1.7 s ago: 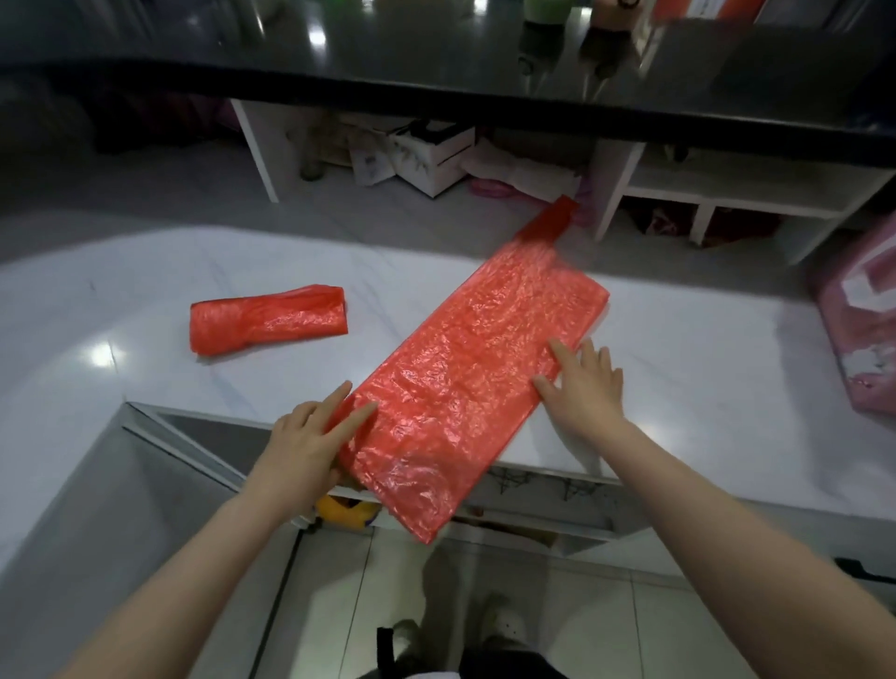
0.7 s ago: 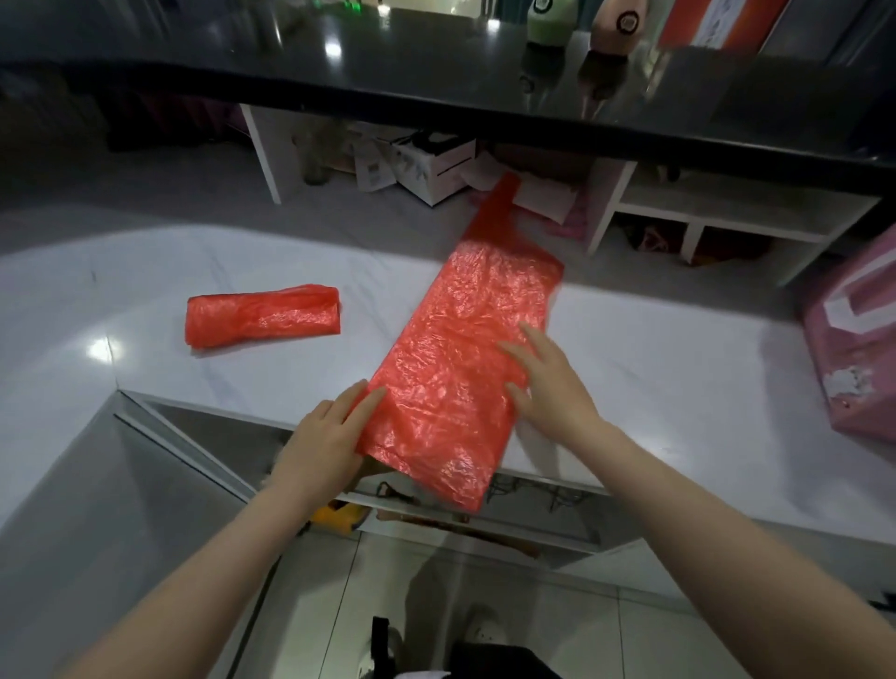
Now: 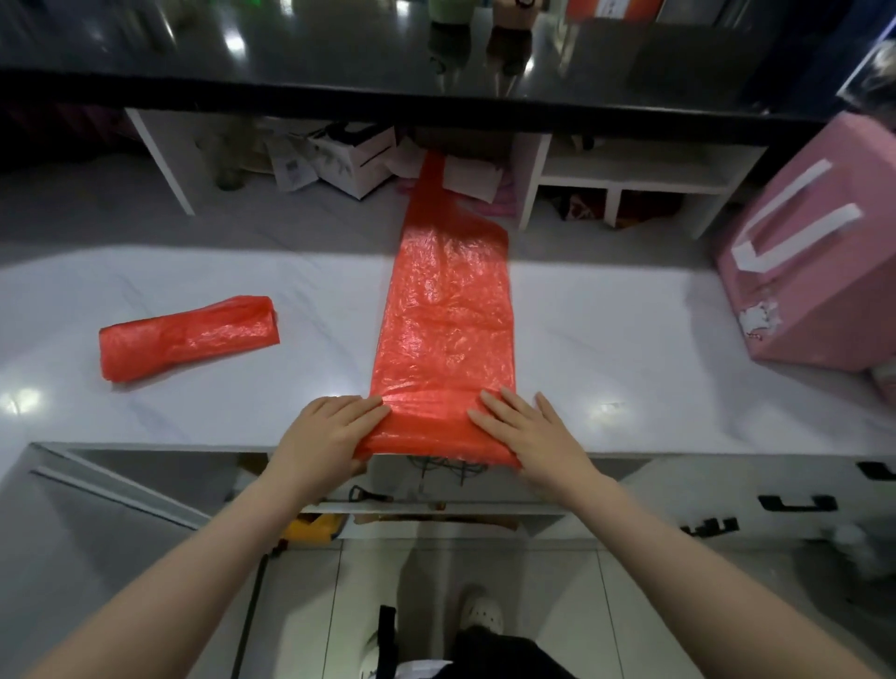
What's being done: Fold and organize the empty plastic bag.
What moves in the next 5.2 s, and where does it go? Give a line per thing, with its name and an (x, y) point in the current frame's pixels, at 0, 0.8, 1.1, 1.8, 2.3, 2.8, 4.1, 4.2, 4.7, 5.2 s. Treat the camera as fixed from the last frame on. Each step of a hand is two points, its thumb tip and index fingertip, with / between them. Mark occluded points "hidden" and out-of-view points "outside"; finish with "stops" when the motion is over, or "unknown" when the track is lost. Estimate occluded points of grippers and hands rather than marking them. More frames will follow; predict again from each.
red plastic bag with handles: (445, 325) (435, 317) (436, 320) (442, 319) (449, 338) (446, 329) (420, 332) (418, 332) (411, 337) (420, 342)
left hand: (358, 478)/(376, 417) (377, 390)/(377, 399) (377, 384)/(371, 385) (423, 440)/(427, 384) (404, 451)/(409, 398) (382, 401)/(380, 364) (381, 397)/(350, 360) (381, 395)/(352, 358) (388, 428)/(381, 389) (349, 435)/(356, 390)
right hand: (503, 448)/(470, 401) (506, 404)/(516, 416) (508, 396)/(517, 422) (491, 419)/(490, 374) (516, 455)/(507, 416) (512, 408)/(517, 417) (504, 399)/(517, 379) (493, 405)/(499, 363) (460, 458)/(466, 381) (488, 419)/(481, 395)

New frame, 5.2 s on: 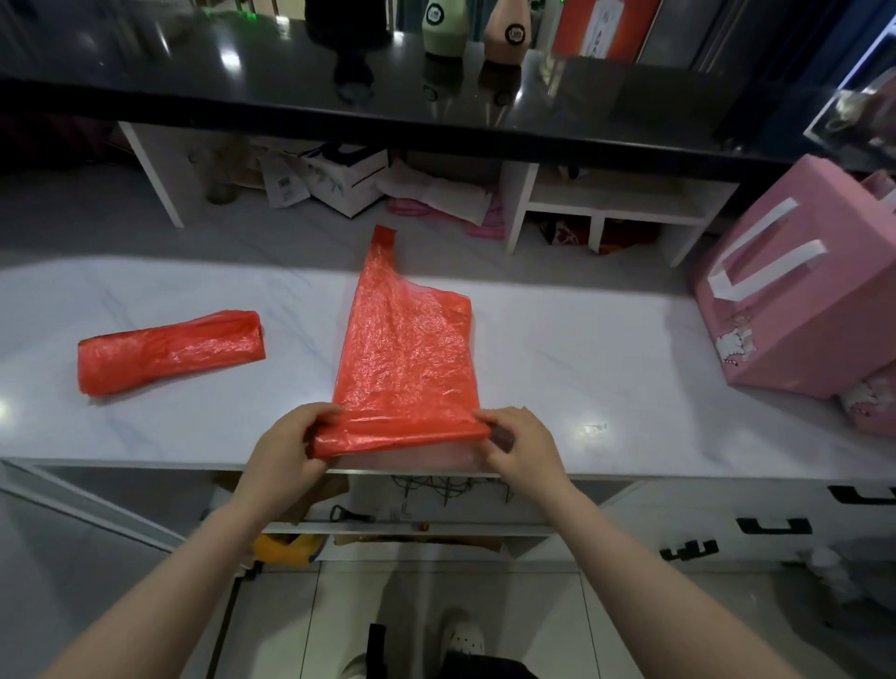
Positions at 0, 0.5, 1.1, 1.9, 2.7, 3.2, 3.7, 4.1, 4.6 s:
red plastic bag with handles: (407, 361) (414, 366) (415, 366) (413, 386) (414, 379) (415, 406) (418, 404) (419, 405) (420, 435)
left hand: (333, 454)/(342, 408) (343, 402)/(340, 411) (402, 446)/(398, 406) (365, 491)/(361, 415) (357, 419)/(349, 372) (374, 487)/(370, 417) (366, 414)/(348, 381) (369, 417)/(370, 382) (367, 485)/(365, 423)
right hand: (474, 439)/(467, 415) (467, 425)/(488, 448) (479, 417)/(488, 432) (466, 481)/(469, 422) (478, 421)/(487, 378) (469, 481)/(475, 417) (481, 420)/(490, 430) (480, 419)/(497, 380) (480, 474)/(476, 421)

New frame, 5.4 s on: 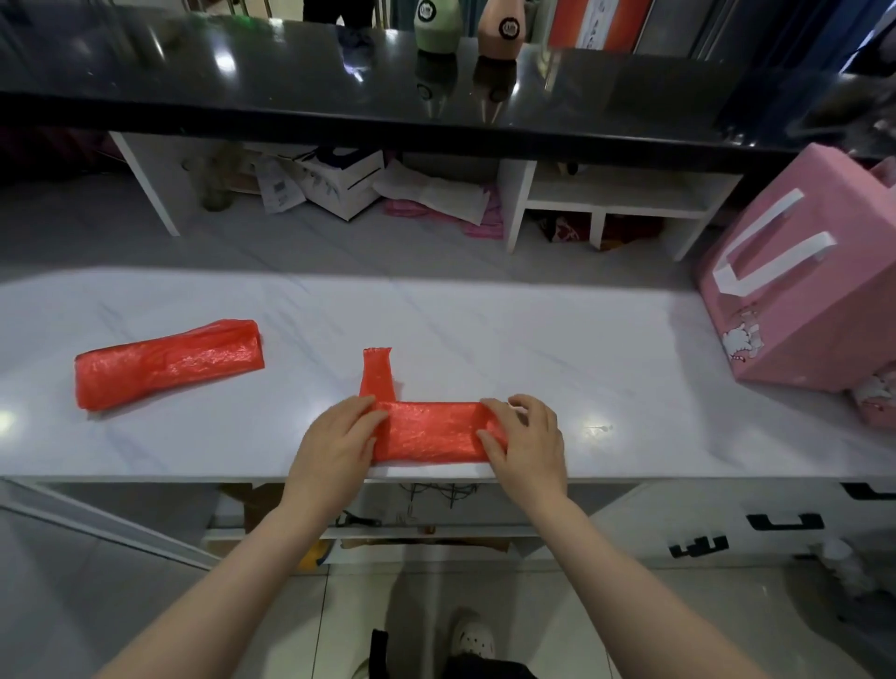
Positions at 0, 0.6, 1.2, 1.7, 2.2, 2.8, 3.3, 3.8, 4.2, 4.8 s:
red plastic bag with handles: (430, 428) (433, 429) (436, 423) (437, 443) (414, 414) (192, 351) (193, 364) (203, 372) (293, 381) outside
folded red plastic bag: (168, 363) (168, 363) (168, 363) (168, 363) (168, 363) hidden hidden hidden (274, 405) outside
left hand: (371, 438)/(379, 412) (376, 438)/(372, 419) (377, 426)/(404, 381) (417, 502)/(407, 416) (358, 438)/(367, 415) (122, 360)/(104, 334) (122, 388)/(135, 356) (120, 371)/(126, 346) (227, 366)/(218, 362) (814, 677)/(796, 586)
right hand: (481, 428)/(485, 400) (490, 429)/(491, 437) (489, 428)/(456, 388) (471, 487)/(460, 414) (472, 415)/(459, 398) (261, 335)/(240, 321) (245, 354)/(230, 342) (251, 361)/(259, 340) (350, 377)/(350, 370) outside

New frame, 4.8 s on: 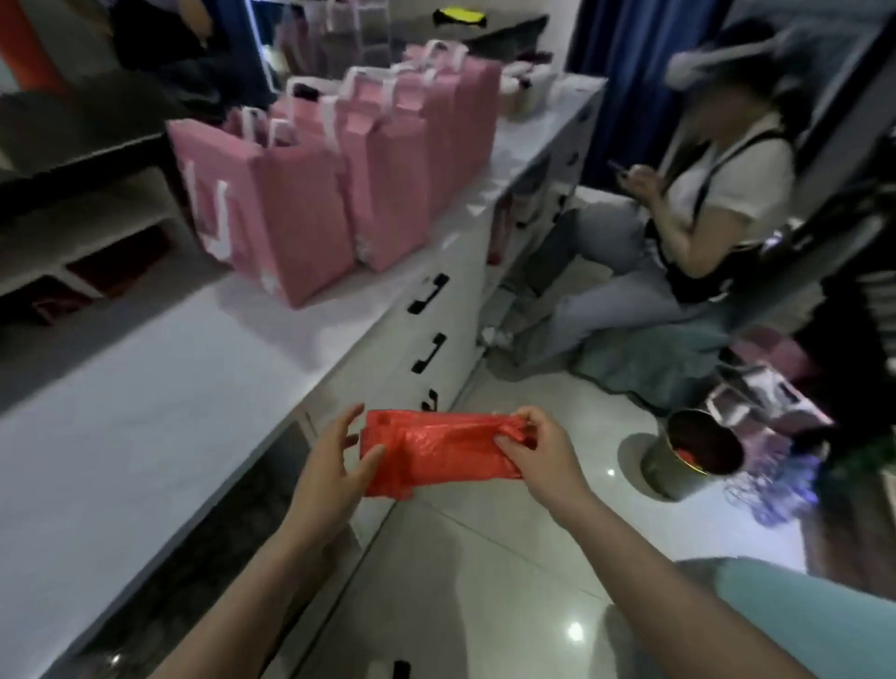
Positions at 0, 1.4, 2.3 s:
red plastic bag with handles: (445, 447) (775, 377) (766, 384)
folded red plastic bag: (437, 473) (756, 378) hidden
left hand: (391, 442)/(366, 403) (737, 317)/(746, 313) (769, 337)/(776, 338)
right hand: (497, 439)/(504, 431) (811, 389)/(812, 396) (772, 398)/(773, 403)

